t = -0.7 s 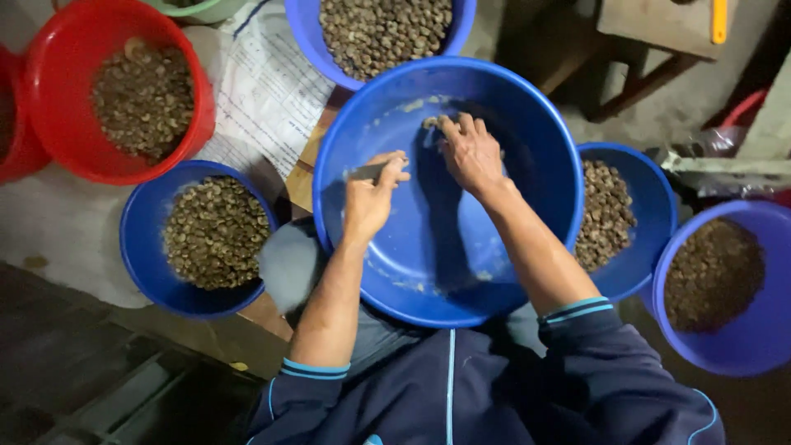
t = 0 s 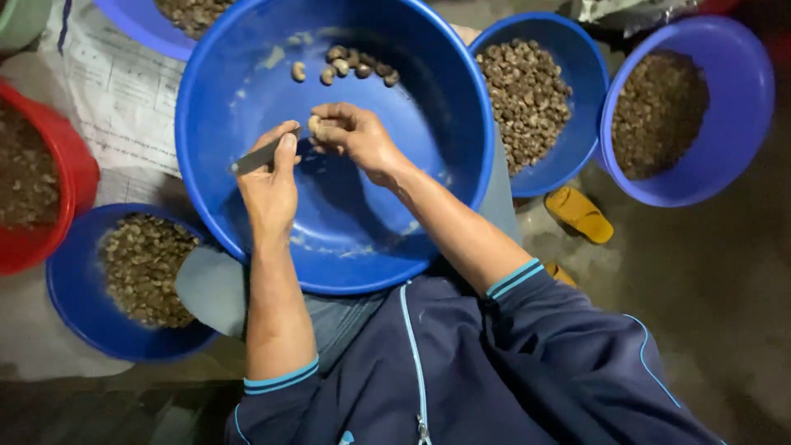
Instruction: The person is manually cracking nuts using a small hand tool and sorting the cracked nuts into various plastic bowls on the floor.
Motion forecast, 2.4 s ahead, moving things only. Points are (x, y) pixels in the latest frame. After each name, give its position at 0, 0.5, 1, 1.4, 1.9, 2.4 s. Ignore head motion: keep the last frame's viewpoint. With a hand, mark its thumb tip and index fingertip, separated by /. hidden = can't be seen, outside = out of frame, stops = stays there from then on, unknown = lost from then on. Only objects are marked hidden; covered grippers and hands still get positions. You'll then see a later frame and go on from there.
large blue plastic basin: (334, 138) (334, 138) (334, 138) (334, 138) (340, 152) (420, 117)
small grey knife: (263, 155) (264, 162) (242, 169) (205, 181) (116, 244) (115, 250)
pale cashew nut: (316, 125) (314, 136) (384, 126) (482, 105) hidden hidden
left hand: (289, 137)/(291, 126) (295, 142)/(300, 133) (266, 155)/(277, 148) (219, 165)/(240, 151) (139, 217)/(127, 186) (125, 225)/(110, 199)
right hand: (317, 130)/(313, 113) (318, 140)/(315, 123) (387, 128)/(383, 108) (491, 102)/(489, 96) (484, 164)/(489, 142) (547, 163)/(562, 137)

